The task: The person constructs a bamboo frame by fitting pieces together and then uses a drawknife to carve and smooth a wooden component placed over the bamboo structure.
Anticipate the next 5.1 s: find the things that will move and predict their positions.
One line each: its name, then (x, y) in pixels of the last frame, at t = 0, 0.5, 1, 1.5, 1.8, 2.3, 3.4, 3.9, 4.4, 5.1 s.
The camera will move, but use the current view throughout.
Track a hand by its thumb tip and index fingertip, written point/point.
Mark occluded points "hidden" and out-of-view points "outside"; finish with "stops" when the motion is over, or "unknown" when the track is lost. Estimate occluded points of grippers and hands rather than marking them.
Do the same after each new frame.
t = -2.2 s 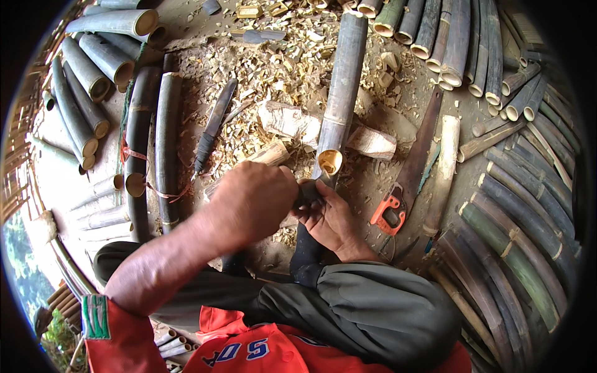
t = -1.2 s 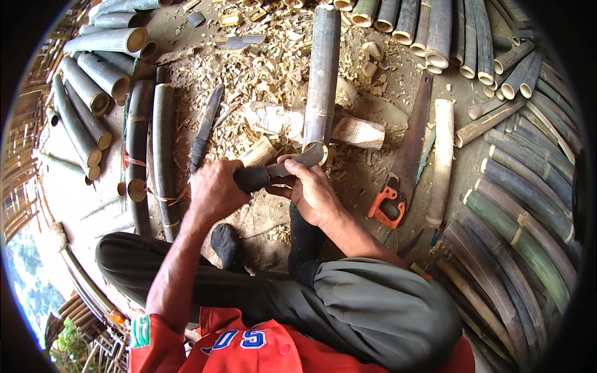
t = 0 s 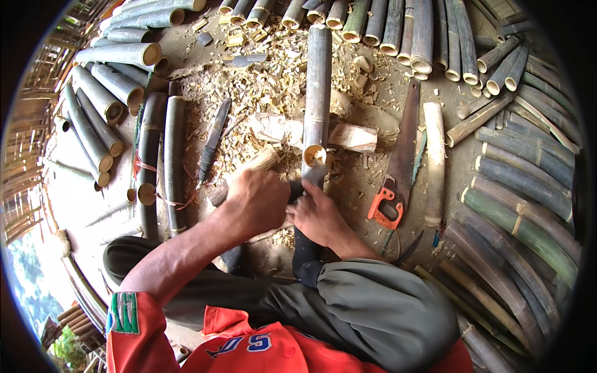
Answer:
curved carving knife: (294, 190) (347, 173) (376, 117) (374, 197) (331, 208) (291, 184) (347, 175) (369, 195) (344, 207) hidden
left hand: (278, 216)/(274, 203) (358, 200)/(390, 173) (337, 145)/(324, 95) (366, 202)/(374, 158) (333, 210)/(360, 170) (256, 181)/(254, 173) (376, 180)/(372, 118) (367, 198)/(378, 156) (334, 204)/(362, 165) (255, 174)/(245, 157)
right hand: (305, 184)/(288, 184) (354, 186)/(359, 180) (334, 138)/(338, 137) (354, 201)/(347, 179) (319, 198)/(320, 183) (304, 171)/(288, 173) (366, 166)/(362, 153) (359, 193)/(357, 176) (327, 182)/(327, 179) (353, 205)/(366, 190)

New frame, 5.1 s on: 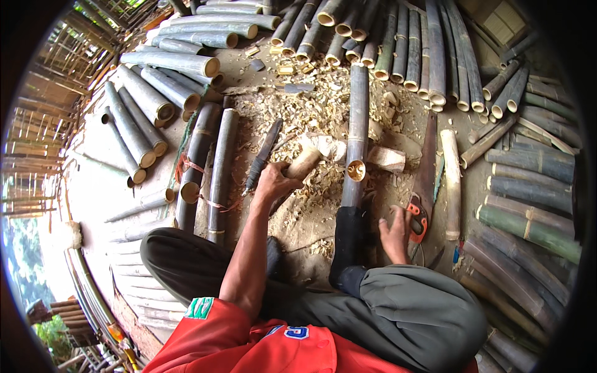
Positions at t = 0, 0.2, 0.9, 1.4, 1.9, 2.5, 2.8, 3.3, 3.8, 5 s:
short peeled bamboo tube: (294, 173) (290, 186) stops
dark metal chisel: (229, 103) (229, 103) (218, 81) (255, 106) (323, 146) (322, 147) (324, 151) (327, 160) (332, 170) hidden
pale wooden club mallet: (452, 184) (452, 184) (448, 185) (458, 180) (444, 134) (335, 121) (351, 155) (343, 128) (368, 133) (369, 149)
left hand: (302, 184)/(292, 171) (258, 131)/(251, 124) (229, 79)/(223, 75) (226, 79)/(245, 72) (314, 127)/(311, 125) (320, 124)/(316, 119) (333, 139)/(333, 132) (369, 149)/(368, 137) (356, 157)/(355, 161) (371, 155)/(369, 148)
right hand: (385, 221)/(396, 206) (438, 206)/(449, 195) (447, 212)/(463, 202) (458, 205)/(451, 200) (446, 202)/(439, 149) (384, 185)/(375, 109) (391, 176)/(351, 125) (404, 191)/(376, 118) (404, 192)/(400, 118) (416, 205)/(405, 136)

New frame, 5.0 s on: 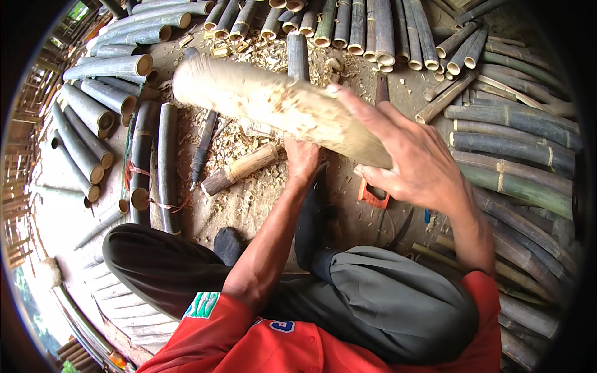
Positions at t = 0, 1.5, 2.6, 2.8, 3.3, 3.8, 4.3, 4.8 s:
short peeled bamboo tube: (241, 169) (241, 169) (241, 169) (241, 169) (243, 160) (318, 117) (322, 129) (278, 125)
dark metal chisel: hidden hidden (287, 65) (178, 115) (192, 131) stops
pale wooden club mallet: (303, 112) (375, 146) (389, 135) (370, 160) (375, 173) (386, 158) (344, 113) (303, 112)
left hand: (318, 123)/(316, 115) (365, 115)/(364, 109) (289, 80)/(283, 82) (196, 118)/(189, 113) (248, 159)/(246, 147) (320, 140)/(333, 119) (311, 152)/(332, 128) (287, 143)/(287, 109)
right hand: (373, 169)/(346, 91) (364, 213)/(396, 167) (385, 191)/(414, 143) (373, 209)/(396, 172) (366, 228)/(394, 190) (383, 213)/(402, 180) (352, 195)/(390, 145) (334, 193)/(360, 132)

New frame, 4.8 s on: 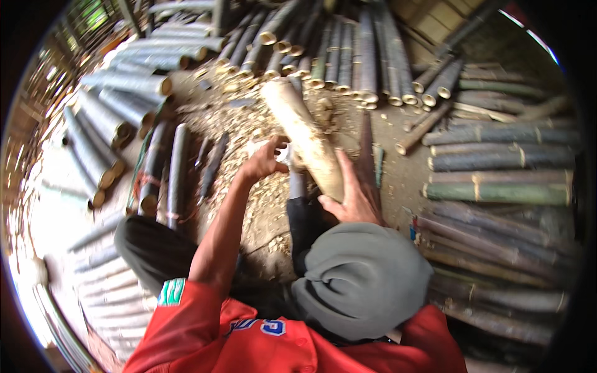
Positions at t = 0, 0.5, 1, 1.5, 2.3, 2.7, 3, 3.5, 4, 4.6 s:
long bamboo pole with carved hole: (298, 177) (298, 177) (298, 177) (298, 148) (243, 129) (245, 163) (267, 188) (273, 173) (268, 167) (277, 171)
curved carving knife: (394, 246) (394, 246) (394, 246) (346, 206) (345, 217) stops
short peeled bamboo tube: (285, 154) (304, 160) (290, 158) (281, 107) (196, 114) (188, 163) (252, 161) (259, 147) (240, 141) (288, 155)
pale wooden club mallet: (306, 142) (387, 180) (395, 148) stops
notched wooden support block: (328, 155) (328, 155) (328, 155) (328, 155) (307, 148) (343, 147) (397, 195) (376, 182) stops
red plastic string: (173, 215) (173, 215) (173, 215) (173, 215) (173, 215) (173, 215) (173, 215) (173, 215) (185, 236) (153, 202)
left hand: (291, 168)/(292, 141) (317, 169)/(300, 146) (301, 166)/(282, 146) (280, 104)/(278, 96) (198, 126)/(206, 86) (200, 176)/(204, 144) (251, 165)/(249, 149) (200, 208)/(180, 196) (189, 256)/(175, 253) (86, 230)/(92, 234)
right hand: (330, 202)/(349, 153) (384, 186)/(404, 174) (316, 238)/(330, 224) (345, 217)/(351, 204) (329, 156)/(336, 129) (357, 179)/(368, 164) (389, 224)/(404, 222) (355, 204)/(362, 189) (256, 147)/(258, 129) (282, 172)/(281, 152)

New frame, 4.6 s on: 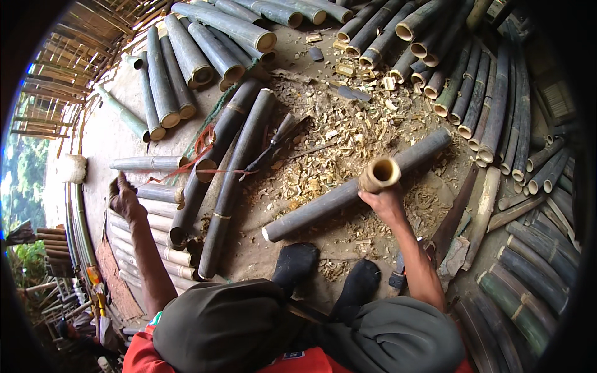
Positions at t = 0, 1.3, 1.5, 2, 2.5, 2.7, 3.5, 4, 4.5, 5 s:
long bamboo pole with carved hole: (356, 186) (366, 192) (369, 191) (366, 208) (370, 202) (364, 204) (358, 199) (354, 200) (354, 199) (375, 192)
short peeled bamboo tube: (377, 177) (388, 215) (392, 215) (376, 233) (372, 229) (374, 231) (387, 216) stops
long dark bamboo pole: (231, 179) (158, 108) (162, 78) (291, 82) (361, 175) (359, 179) (356, 176) (351, 178) (350, 177) (373, 173)
red plastic string: (201, 170) (196, 212) stops
left hand: (121, 172)/(126, 177) (180, 130)/(168, 120) (152, 58)/(147, 55) (288, 47)/(270, 36) (363, 170)/(355, 147) (323, 193)/(321, 169) (335, 216)/(340, 166) (339, 211)/(335, 166) (337, 211)/(330, 167) (336, 212)/(323, 165)
right hand: (361, 192)/(370, 169) (372, 221)/(389, 199) (373, 218)/(392, 197) (356, 232)/(378, 214) (354, 231)/(376, 213) (358, 233)/(381, 215) (374, 220)/(394, 204) (383, 223)/(399, 206) (380, 222)/(397, 206) (367, 223)/(390, 202)

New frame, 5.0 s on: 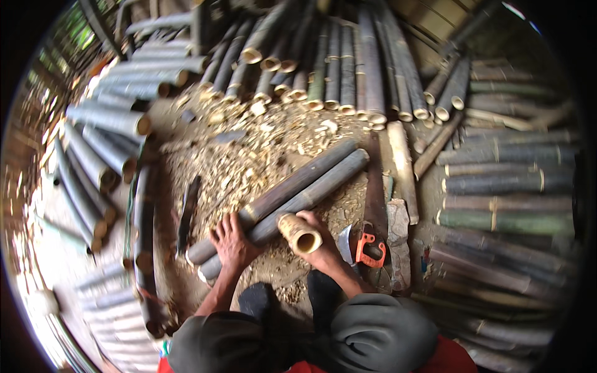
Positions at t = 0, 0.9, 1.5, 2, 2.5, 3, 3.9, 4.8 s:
long bamboo pole with carved hole: (287, 213) (287, 214) (283, 220) (282, 222) (283, 221) (276, 218) (255, 198) (249, 195)
curved carving knife: (346, 247) (354, 262) (311, 224) (310, 223) (313, 223) (338, 249) (340, 256) (340, 256)
short peeled bamboo tube: (298, 233) (299, 238) (299, 238) (299, 238) (299, 238) (299, 238) (222, 179) (211, 180)
notched wooden support block: (398, 244) (398, 244) (398, 244) (398, 244) (398, 244) (398, 244) (398, 240) (312, 192)
long dark bamboo pole: (275, 198) (277, 197) (272, 204) (270, 205) (271, 204) (262, 202) (237, 188) (231, 182)
left hand: (265, 246)/(232, 213) (265, 248)/(232, 214) (266, 247)/(236, 212) (264, 247)/(236, 212) (264, 248)/(236, 211) (261, 244)/(232, 201) (239, 242)/(211, 205) (237, 246)/(221, 225)
right hand: (291, 243)/(300, 216) (358, 258)/(350, 246) (315, 229)/(315, 225) (310, 229)/(311, 224) (313, 225)/(317, 227) (336, 262)/(345, 244) (394, 274)/(413, 264) (330, 207)/(327, 172)

